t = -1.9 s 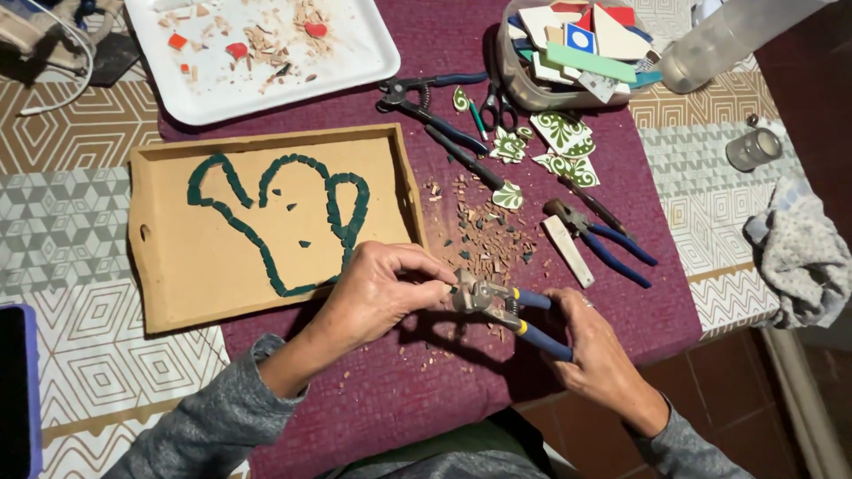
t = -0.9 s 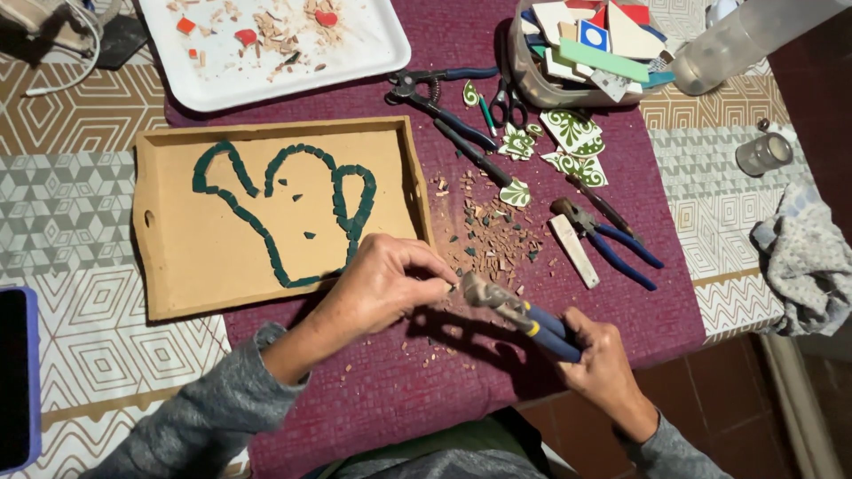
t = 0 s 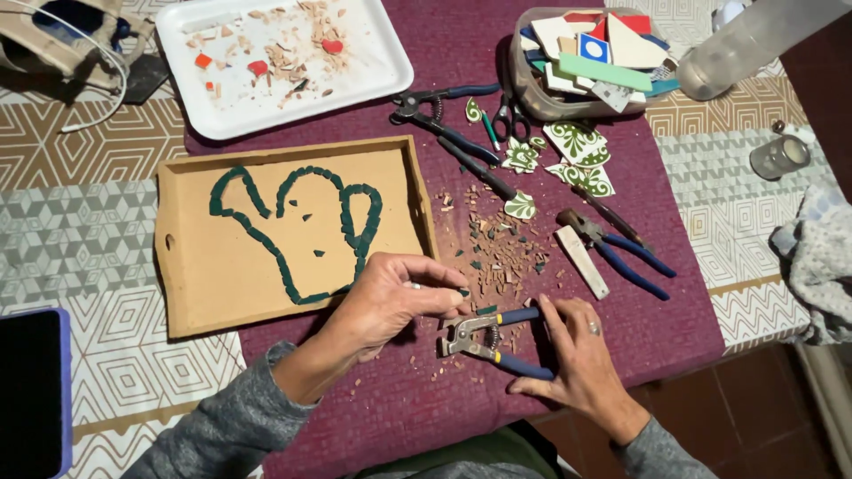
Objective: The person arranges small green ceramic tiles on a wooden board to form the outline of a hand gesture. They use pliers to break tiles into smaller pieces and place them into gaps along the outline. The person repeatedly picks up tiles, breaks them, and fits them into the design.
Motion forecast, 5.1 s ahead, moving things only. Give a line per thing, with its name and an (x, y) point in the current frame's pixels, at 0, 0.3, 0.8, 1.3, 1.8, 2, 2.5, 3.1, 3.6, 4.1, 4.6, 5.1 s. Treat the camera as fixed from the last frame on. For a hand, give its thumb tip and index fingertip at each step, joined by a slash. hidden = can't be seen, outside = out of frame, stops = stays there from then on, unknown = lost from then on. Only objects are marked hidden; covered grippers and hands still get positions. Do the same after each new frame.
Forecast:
tile nippers with blue and yellow handles: (495, 338) (494, 335) (501, 345) (508, 354) stops
small dark green tile piece: (463, 291) (466, 291) (396, 319) hidden hidden hidden (281, 238) (288, 232) (288, 233) (292, 233) stops
left hand: (457, 300)/(465, 284) (457, 301)/(462, 286) (390, 331)/(395, 319) (297, 321)/(279, 304) (305, 324)/(294, 319) (306, 319)/(298, 316) (296, 307)/(291, 301) (266, 294)/(260, 293) (265, 285)/(257, 286) (268, 291)/(261, 292) (271, 291)/(263, 294) (277, 294)/(265, 300)
right hand: (508, 391)/(540, 296) (513, 379)/(533, 305) (422, 337)/(399, 319) (339, 248)/(318, 260) (311, 239)/(289, 242) (313, 240)/(291, 242) (345, 294)/(347, 281) (325, 283)/(323, 263) (323, 282)/(325, 261) (321, 280)/(326, 258) (318, 278)/(327, 258) (335, 284)/(345, 268)

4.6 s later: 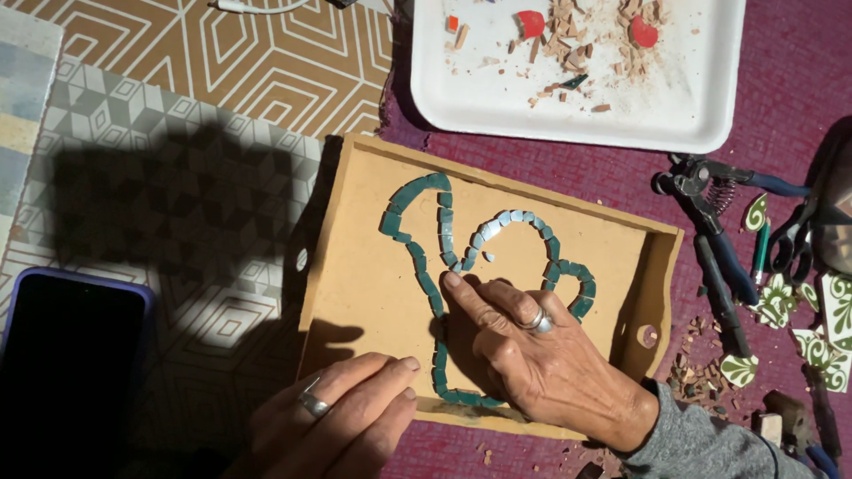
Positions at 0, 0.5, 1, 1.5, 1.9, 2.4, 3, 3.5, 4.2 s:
left hand: (427, 407)/(416, 409) (429, 404)/(416, 418) (418, 380)/(441, 358) (489, 343)/(489, 340) (473, 306)/(491, 284) (501, 267)/(483, 273) (475, 259)/(460, 267) (635, 346)/(621, 349) (677, 387)/(681, 381)
right hand: (458, 343)/(490, 342) (472, 356)/(498, 349) (576, 303)/(565, 284) (522, 293)/(525, 288) (830, 394)/outside (724, 431)/(730, 412) (728, 442)/(741, 422) (707, 442)/(717, 428) (688, 396)/(692, 378)

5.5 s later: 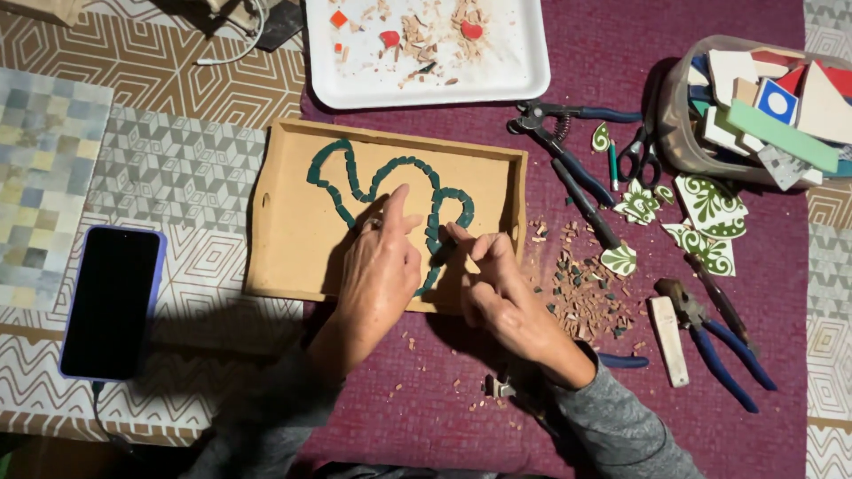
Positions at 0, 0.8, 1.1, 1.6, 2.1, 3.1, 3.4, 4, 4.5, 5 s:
tile nippers with blue and yellow handles: (535, 392) (535, 392) (535, 392) (535, 392) (548, 390) (576, 386) (634, 383) (646, 374) (646, 375) (640, 376)
dark green square tile piece: (434, 220) (434, 220) (434, 220) (438, 217) (467, 227) (598, 288) (597, 306) (612, 328) (607, 330) (601, 334)
left hand: (401, 248)/(403, 188) (407, 251)/(399, 183) (409, 251)/(400, 185) (427, 241)/(409, 178) (470, 233)/(459, 191) (585, 302)/(599, 280) (592, 307)/(608, 275) (598, 331)/(622, 312) (593, 328)/(616, 321) (592, 332)/(616, 325)
right hand: (476, 297)/(476, 266) (473, 283)/(474, 246) (470, 284)/(471, 242) (477, 289)/(482, 247) (499, 322)/(516, 276) (638, 404)/(637, 358) (665, 430)/(663, 384) (651, 422)/(653, 366) (646, 417)/(646, 366) (635, 412)/(640, 380)

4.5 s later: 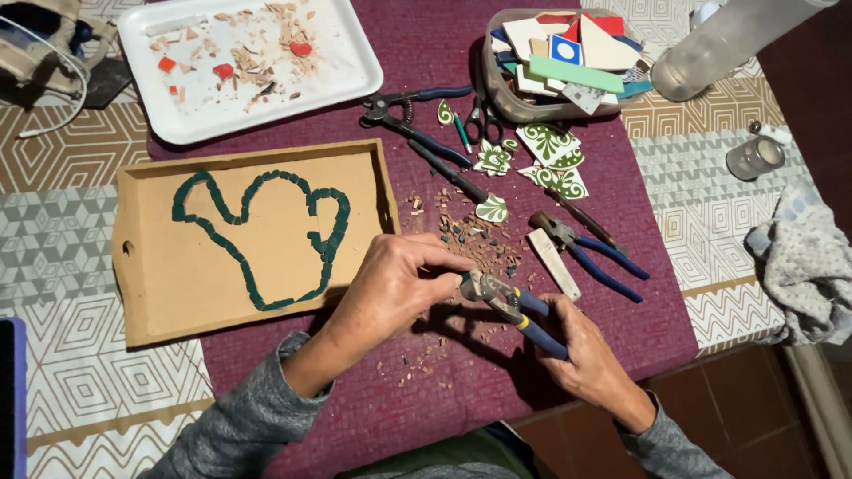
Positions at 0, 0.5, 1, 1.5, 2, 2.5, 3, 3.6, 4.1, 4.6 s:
tile nippers with blue and yellow handles: (515, 307) (511, 310) (515, 307) (476, 348) (423, 354) stops
dark green square tile piece: (466, 278) (461, 283) (455, 272) (380, 235) (274, 243) (286, 249) (288, 252) (287, 252) (277, 251) hidden
left hand: (457, 282)/(472, 269) (456, 285)/(472, 272) (451, 283)/(459, 259) (372, 244)/(381, 211) (265, 251)/(268, 246) (279, 256)/(275, 261) (285, 258)/(279, 267) (281, 256)/(277, 266) (270, 256)/(265, 266) (263, 253)/(256, 268)
right hand: (545, 350)/(532, 307) (537, 350)/(532, 322) (541, 351)/(542, 321) (505, 397)/(522, 306) (488, 390)/(489, 304) (341, 286)/(333, 258) (318, 277)/(312, 253) (315, 282)/(313, 262) stops

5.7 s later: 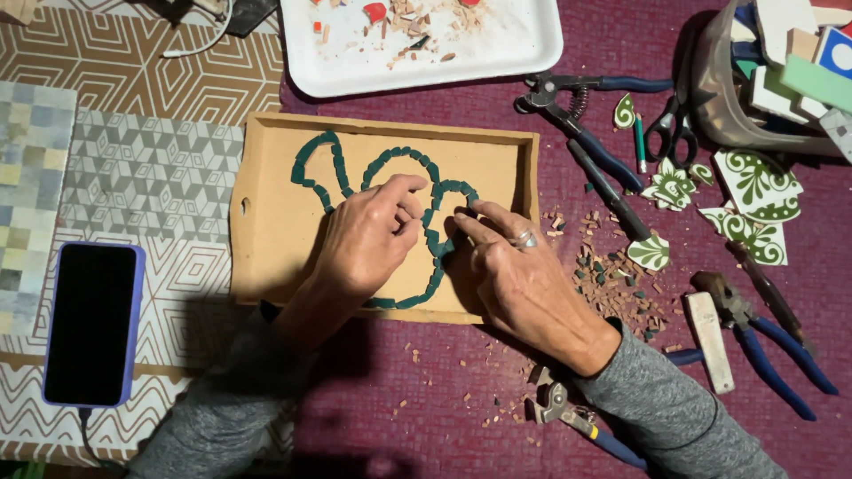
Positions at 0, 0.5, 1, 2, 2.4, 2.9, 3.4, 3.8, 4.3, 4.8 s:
left hand: (411, 229)/(421, 186) (399, 229)/(412, 183) (399, 228)/(411, 185) (399, 225)/(410, 186) (401, 225)/(413, 186) (401, 227)/(413, 189) (403, 231)/(414, 190) (401, 234)/(412, 191) (404, 247)/(417, 208) (402, 249)/(417, 208)
right hand: (466, 270)/(456, 234) (464, 279)/(458, 247) (459, 277)/(457, 252) (464, 278)/(459, 247) (466, 279)/(460, 247) (464, 279)/(465, 251) (469, 275)/(466, 251) (464, 275)/(460, 238) (477, 279)/(477, 267) (476, 282)/(468, 260)

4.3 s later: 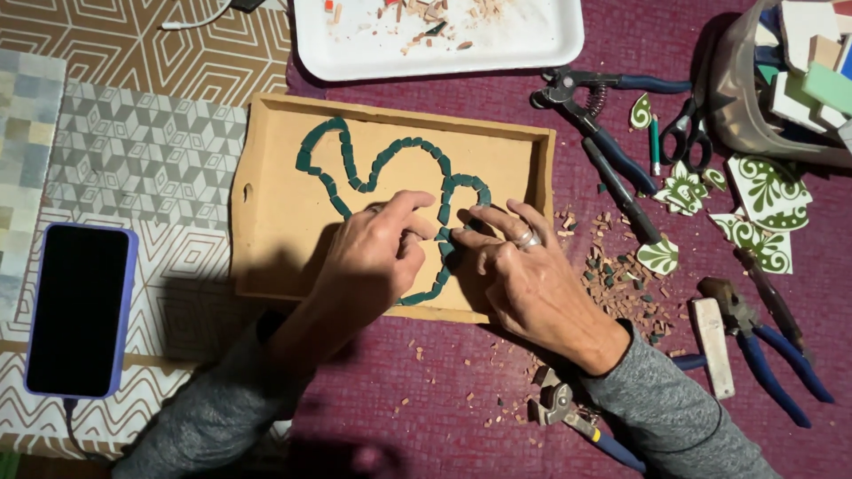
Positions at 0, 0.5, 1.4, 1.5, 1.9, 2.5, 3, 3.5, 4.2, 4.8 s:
left hand: (412, 243)/(429, 203) (411, 244)/(428, 203) (406, 245)/(425, 202) (406, 246)/(424, 202) (407, 248)/(425, 201) (404, 246)/(424, 199) (401, 246)/(421, 205) (406, 251)/(425, 210) (399, 249)/(420, 206) (406, 263)/(419, 214)
right hand: (485, 278)/(487, 267) (484, 281)/(479, 258) (480, 283)/(471, 252) (479, 282)/(471, 252) (478, 281)/(473, 255) (489, 275)/(492, 267) (515, 256)/(524, 255) (507, 263)/(517, 258) (501, 289)/(515, 284) (487, 298)/(505, 293)

